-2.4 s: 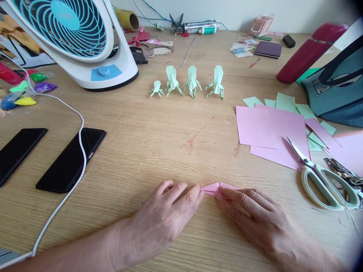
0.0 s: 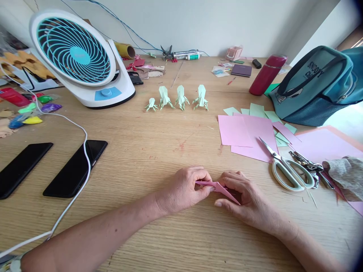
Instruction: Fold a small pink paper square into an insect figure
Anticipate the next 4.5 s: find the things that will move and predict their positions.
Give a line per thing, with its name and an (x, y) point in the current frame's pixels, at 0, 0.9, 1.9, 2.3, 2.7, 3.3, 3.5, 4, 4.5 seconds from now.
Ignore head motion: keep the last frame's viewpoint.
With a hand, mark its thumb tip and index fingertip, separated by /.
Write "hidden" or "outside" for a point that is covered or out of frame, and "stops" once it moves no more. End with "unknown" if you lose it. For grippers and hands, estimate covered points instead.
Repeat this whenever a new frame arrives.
small folded pink paper: (218, 187) (214, 178) (203, 198) (208, 197) (204, 196) (201, 194) (201, 194) (200, 192) (199, 191)
left hand: (211, 186)/(209, 191) (215, 177)/(212, 177) (208, 191)/(211, 195) (210, 203)/(208, 203) (202, 199)/(205, 195) (198, 200)/(203, 195) (198, 200)/(202, 196) (197, 200)/(200, 197) (197, 199)/(200, 197)
right hand: (213, 199)/(222, 201) (218, 187)/(221, 197) (214, 199)/(210, 199) (215, 203)/(210, 206) (213, 199)/(208, 201) (213, 205)/(200, 199) (212, 203)/(200, 196) (210, 205)/(200, 200) (205, 200)/(203, 204)

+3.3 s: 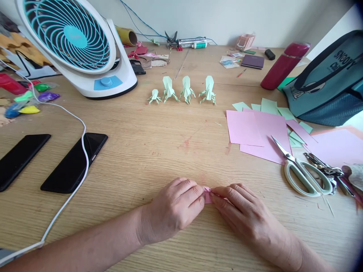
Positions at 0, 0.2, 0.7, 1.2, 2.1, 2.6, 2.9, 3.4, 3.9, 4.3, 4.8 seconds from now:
small folded pink paper: (208, 196) (207, 195) (206, 194) (205, 192) (201, 193) (200, 192) stops
left hand: (204, 202)/(210, 197) (204, 202)/(209, 197) (204, 202)/(206, 198) (203, 202)/(206, 199) (198, 193)/(200, 196) (196, 191)/(198, 194) (193, 191)/(195, 195) (193, 186)/(191, 194) (195, 188)/(191, 195) stops
right hand: (221, 207)/(206, 201) (219, 205)/(205, 198) (218, 208)/(206, 202) (211, 202)/(209, 206) (211, 197)/(207, 204) (207, 197)/(203, 202) (207, 196)/(205, 202) (205, 193)/(207, 201) (205, 193)/(209, 201) (206, 191)/(209, 200) (208, 190)/(207, 200)

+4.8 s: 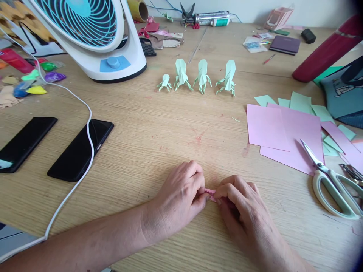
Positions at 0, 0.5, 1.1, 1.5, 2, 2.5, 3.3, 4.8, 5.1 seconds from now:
left hand: (206, 190)/(202, 197) (203, 192)/(201, 196) (198, 183)/(197, 195) (198, 189)/(198, 197) (196, 189)/(199, 197) (195, 190)/(197, 197) (195, 191)/(200, 191) (206, 193)/(199, 192) (204, 192)/(204, 191)
right hand: (221, 196)/(218, 206) (243, 228)/(217, 206) (238, 221)/(216, 203) (240, 223)/(216, 204) (237, 222)/(214, 205) (230, 217)/(206, 199) (227, 216)/(205, 196) (241, 224)/(218, 203) (238, 222)/(217, 202)

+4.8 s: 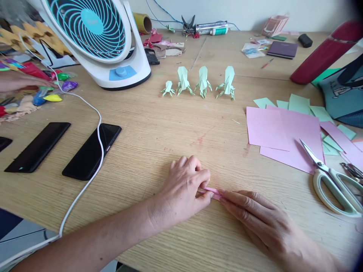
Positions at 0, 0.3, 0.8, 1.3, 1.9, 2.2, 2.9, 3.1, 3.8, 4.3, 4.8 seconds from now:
small folded pink paper: (214, 193) (216, 195) (227, 196) (223, 192) (223, 200) (225, 200) (223, 196) (225, 199) (229, 199) (230, 200) (234, 203)
left hand: (208, 191)/(201, 190) (206, 190)/(206, 189) (215, 229)/(224, 193) (214, 225)/(222, 193) (209, 212)/(222, 199) (218, 203)/(219, 201) (222, 204)/(221, 206) (222, 201)/(221, 205) (226, 200)/(221, 204) (223, 197)/(219, 204) (228, 202)/(227, 205)
right hand: (242, 220)/(219, 200) (239, 218)/(219, 199) (245, 206)/(227, 198) (237, 211)/(224, 203) (245, 220)/(230, 217) (234, 210)/(228, 211) (232, 205)/(226, 210) (232, 203)/(226, 208) (239, 208)/(238, 219) (239, 206)/(236, 213) (241, 208)/(233, 212)

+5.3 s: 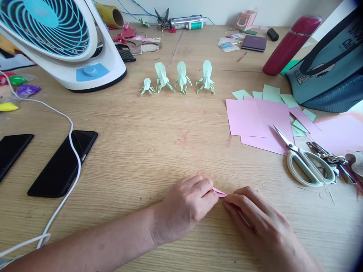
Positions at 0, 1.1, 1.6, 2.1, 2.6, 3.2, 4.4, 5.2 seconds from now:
left hand: (219, 197)/(216, 201) (215, 192)/(212, 201) (215, 192)/(211, 200) (214, 191)/(211, 197) (214, 192)/(212, 198) (214, 193)/(210, 202) (215, 191)/(210, 201) (214, 190)/(210, 198)
right hand: (234, 206)/(224, 204) (230, 200)/(227, 205) (233, 205)/(225, 203) (241, 219)/(220, 202) (239, 216)/(219, 199) (241, 220)/(220, 200) (240, 220)/(220, 200) (237, 216)/(218, 200)

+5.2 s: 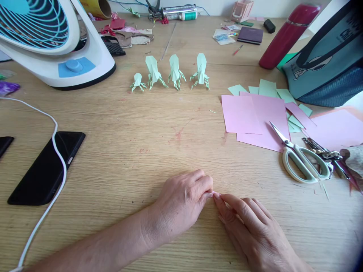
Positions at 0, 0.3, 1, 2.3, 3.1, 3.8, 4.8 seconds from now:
small folded pink paper: (212, 193) (209, 194) (212, 193) (208, 193) (202, 202) (234, 178) (237, 143)
left hand: (209, 190)/(205, 199) (206, 189)/(205, 195) (206, 192)/(203, 199) (208, 195)/(207, 198) (203, 204)/(209, 208) (266, 212)/(228, 190) (260, 149)/(235, 153)
right hand: (233, 218)/(213, 201) (233, 220)/(211, 202) (228, 220)/(207, 201) (231, 215)/(219, 198) (209, 209)/(213, 214) (232, 200)/(226, 192) (237, 162)/(236, 171)

